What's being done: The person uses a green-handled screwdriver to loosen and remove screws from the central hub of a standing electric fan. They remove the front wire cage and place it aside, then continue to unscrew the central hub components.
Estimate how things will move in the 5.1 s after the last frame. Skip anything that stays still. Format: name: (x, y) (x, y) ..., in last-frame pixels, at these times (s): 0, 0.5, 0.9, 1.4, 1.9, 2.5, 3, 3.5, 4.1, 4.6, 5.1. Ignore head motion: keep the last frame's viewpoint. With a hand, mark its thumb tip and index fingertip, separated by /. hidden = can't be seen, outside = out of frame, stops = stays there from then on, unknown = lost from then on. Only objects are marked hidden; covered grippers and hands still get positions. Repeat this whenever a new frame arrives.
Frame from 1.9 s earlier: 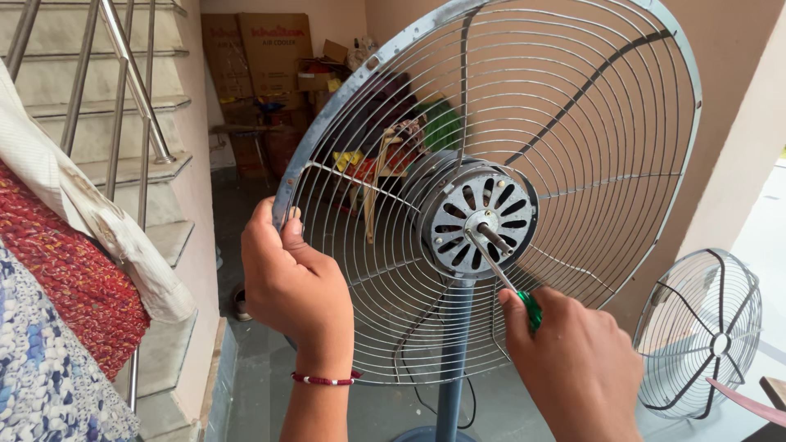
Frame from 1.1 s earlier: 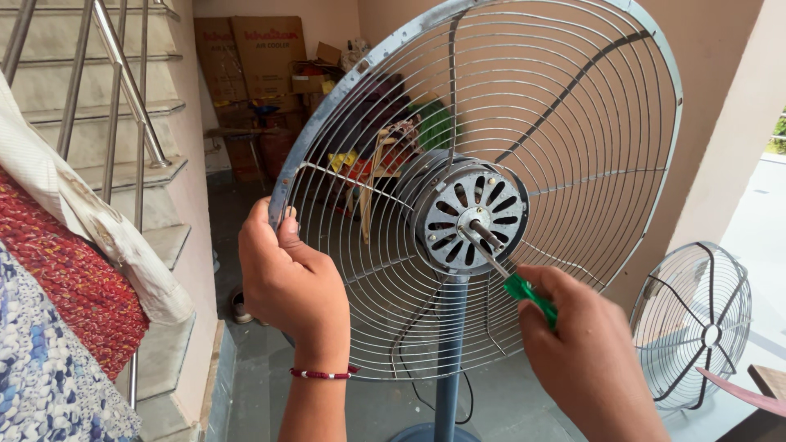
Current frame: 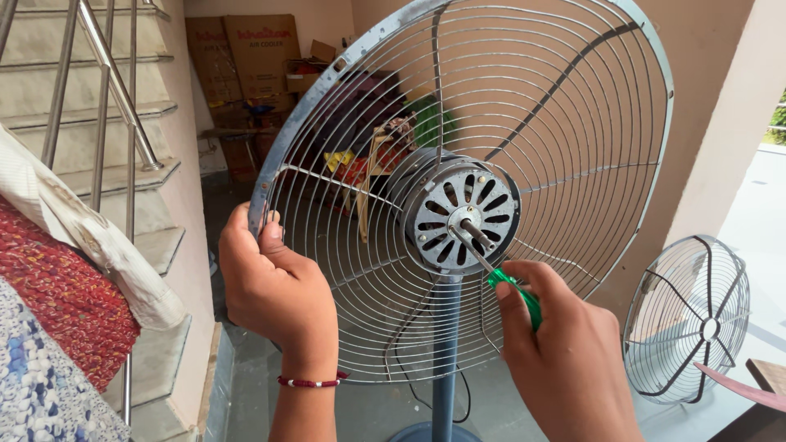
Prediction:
left hand: (267, 219)/(252, 207) (267, 220)/(253, 207) (268, 219)/(250, 206) (263, 222)/(248, 207) (263, 222)/(248, 208) (264, 220)/(249, 206) (263, 220)/(246, 205) (278, 221)/(233, 198) (459, 252)/(478, 274) (470, 247)/(474, 254) (465, 249)/(475, 255)
right hand: (504, 294)/(513, 279) (508, 277)/(540, 296) (515, 293)/(546, 282) (528, 275)/(533, 258) (516, 309)/(507, 279) (523, 295)/(530, 320) (515, 312)/(516, 267) (507, 309)/(507, 277) (513, 319)/(501, 276) (539, 330)/(544, 305) (513, 324)/(543, 292)

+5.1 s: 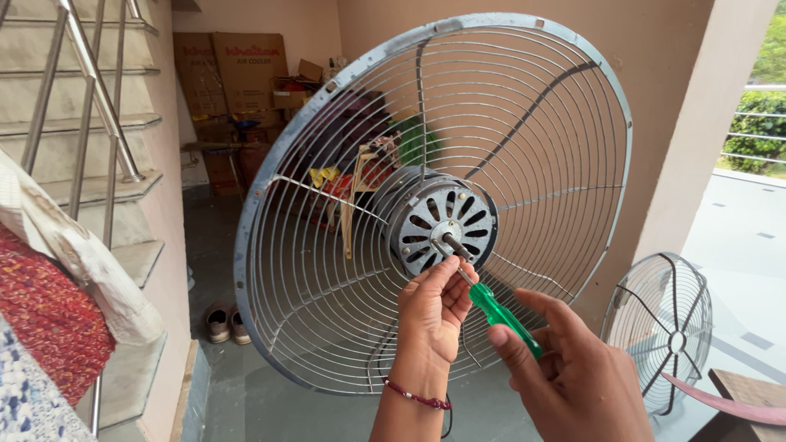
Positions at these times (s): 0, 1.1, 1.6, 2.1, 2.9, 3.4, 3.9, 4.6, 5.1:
left hand: (450, 258)/(459, 264) (439, 252)/(445, 257) (439, 254)/(447, 255) (440, 252)/(449, 257) (440, 254)/(446, 256) (443, 253)/(452, 265) (446, 254)/(454, 261) stops
right hand: (496, 329)/(522, 299) (455, 355)/(490, 272) (484, 343)/(496, 317) (488, 346)/(485, 312) (450, 354)/(481, 307) (485, 358)/(469, 327) (461, 356)/(489, 300) (490, 346)/(488, 311) (470, 352)/(500, 285)

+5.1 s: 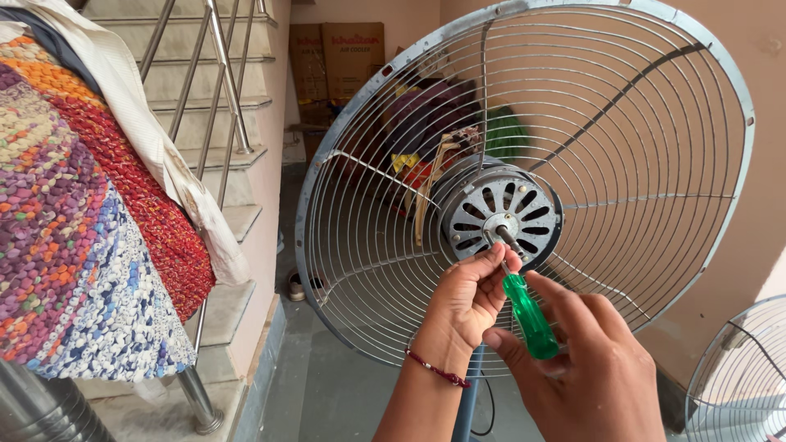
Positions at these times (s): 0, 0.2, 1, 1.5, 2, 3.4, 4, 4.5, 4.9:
green-handled screwdriver: (515, 287) (515, 288) (531, 285) (530, 289) (527, 290) (529, 289) (536, 292) (536, 298) (537, 289)
right hand: (490, 338)/(535, 282) (495, 337)/(550, 308) (535, 324)/(545, 299) (522, 322)/(551, 289) (537, 329)/(548, 308) (538, 332)/(538, 294) (545, 342)/(541, 302) (533, 335)/(554, 300) (543, 331)/(541, 286)

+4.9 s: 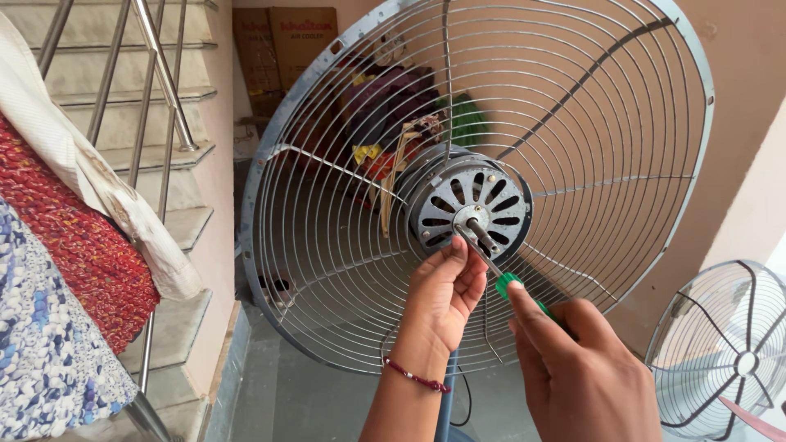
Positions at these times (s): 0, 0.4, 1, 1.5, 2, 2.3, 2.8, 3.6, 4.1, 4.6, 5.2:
green-handled screwdriver: (507, 285) (506, 293) (505, 293) (498, 306) (508, 308) (515, 296) (513, 303) (492, 299) (507, 334) (539, 334) (516, 305)
left hand: (459, 241)/(465, 247) (460, 237)/(463, 242) (457, 238)/(464, 244) (453, 245)/(462, 248) (456, 246)/(462, 245) (458, 243)/(463, 245) (460, 244)/(462, 246) (454, 248)/(458, 249) (456, 265)/(464, 266) (497, 360)/(472, 309) (502, 289)/(511, 270)
right hand: (516, 329)/(512, 282) (497, 329)/(533, 260) (520, 327)/(527, 293) (499, 340)/(515, 299) (537, 342)/(565, 335) (543, 346)/(558, 314) (541, 344)/(574, 330) (534, 380)/(557, 345) (539, 396)/(566, 390) (587, 390)/(615, 382) (522, 336)/(540, 295)

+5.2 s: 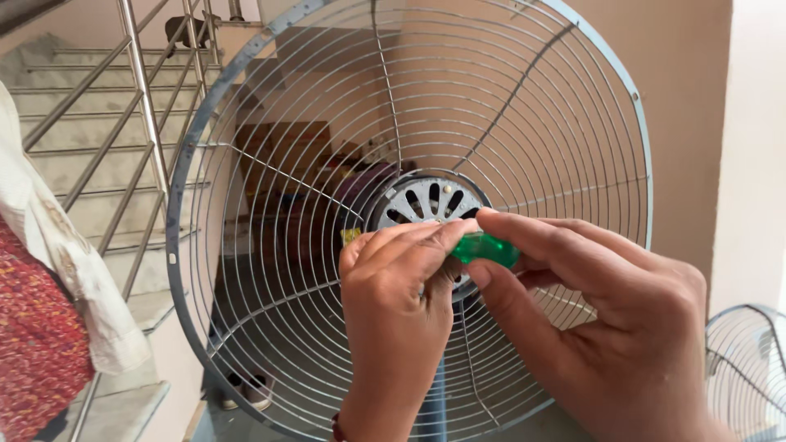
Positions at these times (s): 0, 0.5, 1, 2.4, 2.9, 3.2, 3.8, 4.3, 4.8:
green-handled screwdriver: (473, 248) (468, 268) (461, 286) (490, 276) (486, 278) (487, 277) (491, 281) (484, 278) (492, 292)
left hand: (463, 250)/(465, 220) (441, 310)/(413, 279) (399, 346)/(402, 296) (398, 338)/(392, 299) (399, 337)/(386, 303) (393, 336)/(381, 301) (393, 338)/(382, 301) (395, 344)/(382, 300) (415, 267)/(412, 241)
right hand: (479, 267)/(488, 214) (468, 323)/(457, 298) (513, 357)/(469, 301) (494, 291)/(514, 279) (493, 287)/(500, 273) (499, 300)/(495, 257) (505, 276)/(510, 282) (489, 290)/(474, 260) (503, 326)/(513, 295)

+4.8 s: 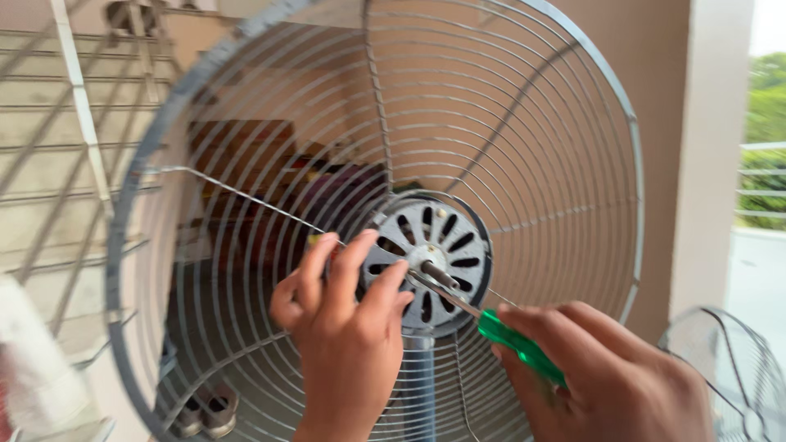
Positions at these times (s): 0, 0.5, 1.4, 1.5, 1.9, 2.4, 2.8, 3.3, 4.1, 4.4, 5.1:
green-handled screwdriver: (490, 324) (501, 331) (491, 336) (489, 338) (487, 351) (488, 351) (487, 345) (488, 336) (495, 343) stops
left hand: (405, 299)/(401, 271) (426, 281)/(424, 267) (416, 281)/(417, 258) (416, 282)/(417, 259) (414, 280)/(420, 262) (416, 282)/(420, 266) (417, 282)/(419, 266) (416, 284)/(418, 267) (417, 286)/(418, 266) (417, 286)/(418, 266) (412, 285)/(423, 278)
right hand: (503, 363)/(512, 328) (528, 339)/(544, 312) (508, 374)/(498, 343) (509, 371)/(501, 347) (497, 373)/(493, 337) (497, 386)/(504, 336) (510, 369)/(505, 333) (517, 386)/(498, 335) (509, 379)/(529, 320) (526, 388)/(527, 354) (518, 397)/(502, 372)

